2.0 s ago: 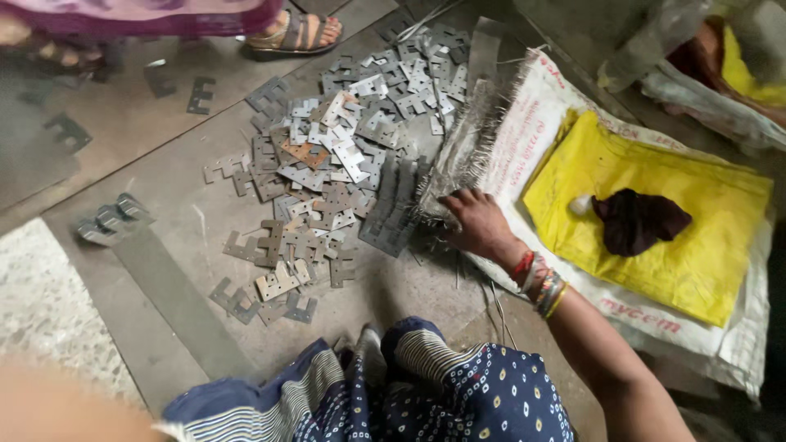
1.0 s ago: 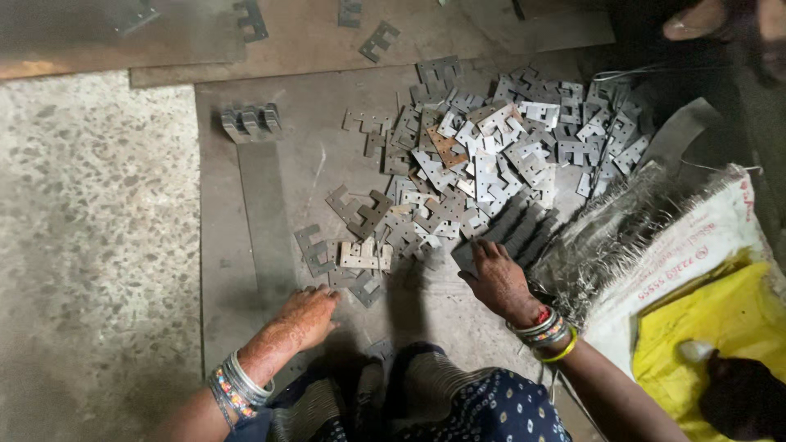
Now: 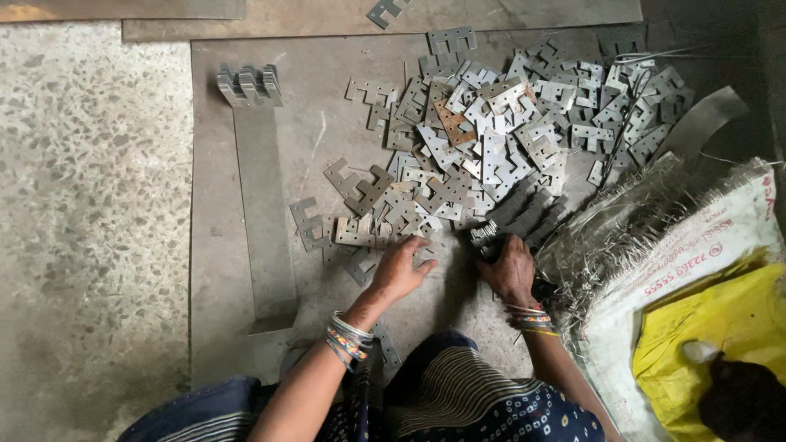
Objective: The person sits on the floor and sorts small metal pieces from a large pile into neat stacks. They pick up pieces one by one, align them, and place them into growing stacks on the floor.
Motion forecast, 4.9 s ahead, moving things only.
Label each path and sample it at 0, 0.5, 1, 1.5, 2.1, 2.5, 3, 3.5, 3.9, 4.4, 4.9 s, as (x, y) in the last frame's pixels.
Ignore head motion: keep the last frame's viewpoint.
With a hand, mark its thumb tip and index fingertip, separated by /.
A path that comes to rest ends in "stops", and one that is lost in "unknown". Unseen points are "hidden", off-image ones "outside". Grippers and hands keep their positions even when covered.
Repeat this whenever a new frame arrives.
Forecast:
stack of dark E-shaped plates: (488, 239) (466, 261) (455, 266) (305, 224) (205, 113) (212, 113) (217, 123) (224, 105) stops
stack of dark E-shaped plates: (533, 209) (533, 209) (533, 209) (533, 209) (533, 209) (533, 209) (533, 209) (496, 216) (492, 209) (478, 222) (270, 165)
left hand: (436, 263)/(429, 244) (441, 243)/(450, 231) (429, 285)/(421, 259) (293, 338)/(291, 342) (280, 348)/(276, 342) (160, 131)/(153, 129) (137, 104)/(154, 105) (224, 187)/(251, 178) (382, 238)/(385, 233) (372, 240)/(375, 242) (182, 180)/(204, 173)
right hand: (480, 263)/(504, 241) (452, 285)/(483, 238) (457, 288)/(474, 261) (318, 242)/(317, 213) (212, 144)/(204, 85) (210, 136)/(249, 72) (229, 152)/(253, 85) (497, 195)/(515, 179) (484, 230)/(524, 183) (477, 238)/(492, 224) (277, 180)/(275, 157)

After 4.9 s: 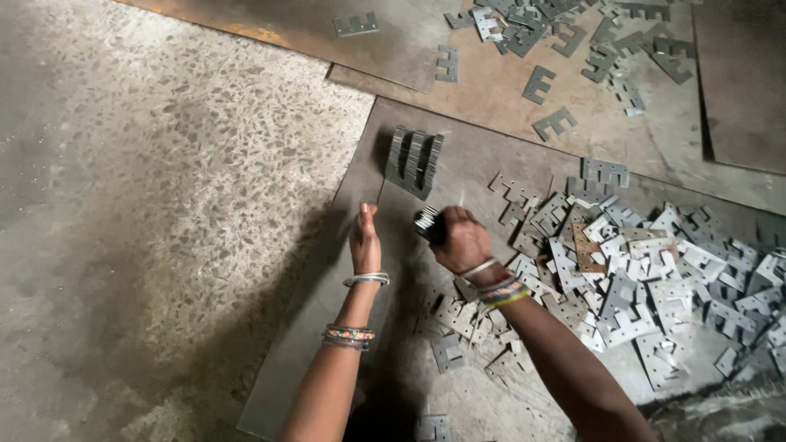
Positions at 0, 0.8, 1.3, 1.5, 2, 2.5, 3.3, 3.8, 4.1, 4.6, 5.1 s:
stack of dark E-shaped plates: (430, 225) (399, 182) (405, 179) stops
bunch of E-shaped metal plates: (457, 316) (457, 316) (457, 316) (457, 316) (466, 319) (475, 323) (504, 310) (486, 330) (478, 320) (457, 317) (457, 323)
left hand: (364, 210)/(374, 209) (366, 156)/(377, 155) (400, 231)/(390, 219) (441, 291)/(432, 277) (454, 334)/(462, 326) (472, 324)/(473, 321) (508, 322)/(508, 319) (479, 308)/(508, 323) (478, 317)/(492, 304) (463, 330)/(468, 302) (458, 319)/(469, 310)
right hand: (436, 242)/(444, 223) (396, 203)/(435, 172) (497, 268)/(501, 244) (519, 310)/(519, 281) (481, 300)/(474, 275) (555, 318)/(550, 307) (556, 339)/(558, 329) (552, 339)/(544, 327) (511, 327)/(526, 315) (529, 327)/(526, 320) (508, 323)/(516, 317)

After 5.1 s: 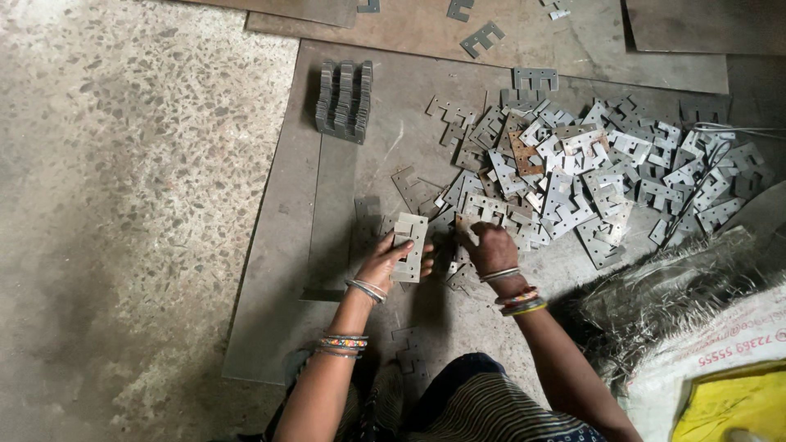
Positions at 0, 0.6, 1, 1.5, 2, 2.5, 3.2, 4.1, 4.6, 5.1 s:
bunch of E-shaped metal plates: (409, 247) (413, 249) (428, 253) (447, 254) (457, 251) (457, 254) (438, 254) (429, 254) (429, 251) (435, 254)
silver notched metal plate: hidden hidden hidden hidden hidden hidden hidden hidden (483, 232) (460, 255)
left hand: (406, 240)/(418, 232) (416, 254)/(418, 234) (430, 251)/(433, 239) (447, 251)/(450, 244) (449, 249)/(456, 242) (445, 248)/(448, 242) (446, 259)/(443, 244) (425, 249)/(434, 240) (429, 258)/(420, 233) (440, 259)/(432, 234)
right hand: (457, 238)/(465, 232) (477, 244)/(474, 237) (510, 240)/(523, 238) (520, 258)/(521, 254) (528, 234)/(532, 233) (505, 252)/(510, 235) (485, 226)/(491, 214) (490, 258)/(486, 231) (501, 238)/(504, 232) (467, 262)/(472, 259)

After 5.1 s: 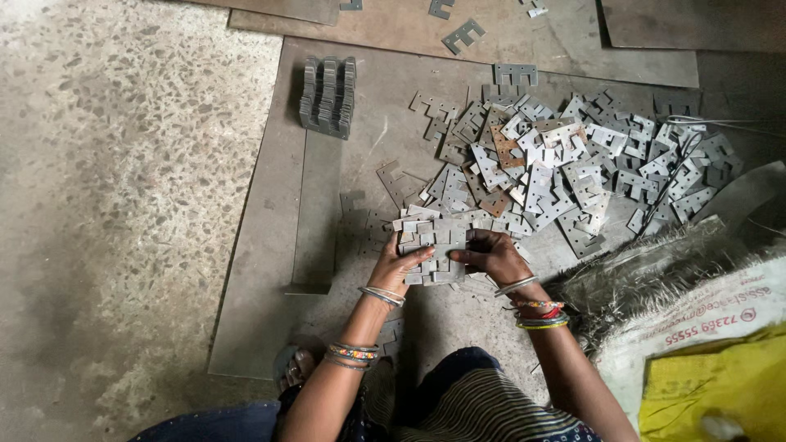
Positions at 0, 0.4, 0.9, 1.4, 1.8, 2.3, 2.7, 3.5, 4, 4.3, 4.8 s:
bunch of E-shaped metal plates: (425, 248) (417, 246) (415, 245) (403, 243) (408, 255) (410, 261) (396, 259) (395, 251) (400, 254) (399, 252) (378, 252)
silver notched metal plate: (450, 249) (466, 243) (487, 270) (506, 343) stops
grey notched metal plate: hidden hidden hidden (463, 271) (463, 271) (458, 268) (453, 266) (507, 275) (594, 249) hidden hidden
left hand: (430, 253)/(421, 229) (420, 241)/(417, 231) (419, 240)/(418, 229) (407, 237)/(408, 228) (411, 251)/(413, 243) (395, 245)/(420, 251) (386, 248)/(411, 245) (406, 253)/(401, 233) (407, 251)/(406, 236) (405, 248)/(405, 235) (375, 242)/(383, 234)
right hand: (457, 256)/(461, 253) (476, 249)/(479, 245) (494, 277)/(490, 269) (526, 309)/(515, 293) (522, 261)/(509, 253) (477, 234)/(468, 214) (475, 270)/(466, 260) (525, 286)/(523, 287) (615, 261)/(610, 260) outside (498, 217)/(498, 215)

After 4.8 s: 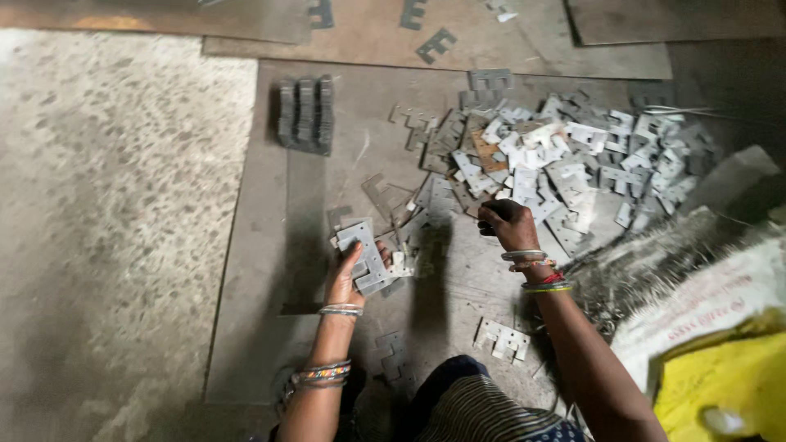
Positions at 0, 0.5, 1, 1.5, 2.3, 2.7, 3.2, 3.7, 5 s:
bunch of E-shaped metal plates: (362, 257) (340, 267) (359, 263) (310, 255) stops
dull grey notched metal plate: hidden hidden (395, 239) (395, 239) (395, 239) (396, 235) (417, 281) (402, 255) hidden
left hand: (359, 247)/(367, 238) (339, 257)/(342, 247) (343, 248)/(364, 246) (303, 248)/(315, 238) (326, 255)/(321, 238) (322, 256)/(311, 238) stops
right hand: (482, 212)/(481, 210) (437, 219)/(436, 216) (436, 246)/(420, 230) (449, 258)/(453, 256) (422, 270)/(414, 244) (420, 246)/(415, 229) (444, 275)/(437, 271) (434, 262)/(421, 247) outside

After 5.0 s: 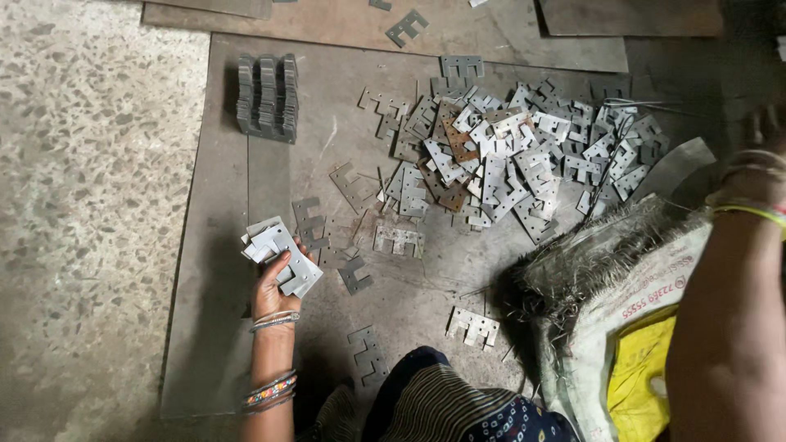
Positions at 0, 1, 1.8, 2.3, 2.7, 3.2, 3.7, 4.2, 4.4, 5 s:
bunch of E-shaped metal plates: (282, 255) (257, 273) (267, 276) (275, 273) (287, 271) (279, 274) (290, 271) (286, 271) (300, 270) (305, 273)
brownish E-shaped plate: (350, 187) (350, 187) (350, 187) (350, 187) (350, 187) (350, 187) (350, 187) (341, 190) (310, 263) hidden
blue-grey E-shaped plate: (355, 275) (355, 275) (355, 275) (355, 275) (340, 265) (355, 250) (300, 272) hidden hidden hidden
grey E-shaped plate: (332, 246) (332, 246) (341, 237) (322, 244) (298, 269) hidden hidden hidden hidden hidden
left hand: (288, 255)/(278, 236) (236, 266)/(251, 252) (227, 270)/(271, 254) (242, 266)/(275, 252) (260, 266)/(278, 254) (282, 267)/(283, 256) (295, 268)/(291, 255) (278, 269)/(284, 255) (272, 269)/(287, 257) (308, 266)/(311, 256)
right hand: (749, 112)/(759, 107) (324, 228)/(319, 217) (340, 241)/(341, 236) (323, 254)/(324, 246) (335, 279)/(346, 261) (362, 249)/(359, 242) (333, 224)/(339, 214) (340, 204)/(345, 194) (363, 203)/(373, 195) (410, 229)/(411, 215)

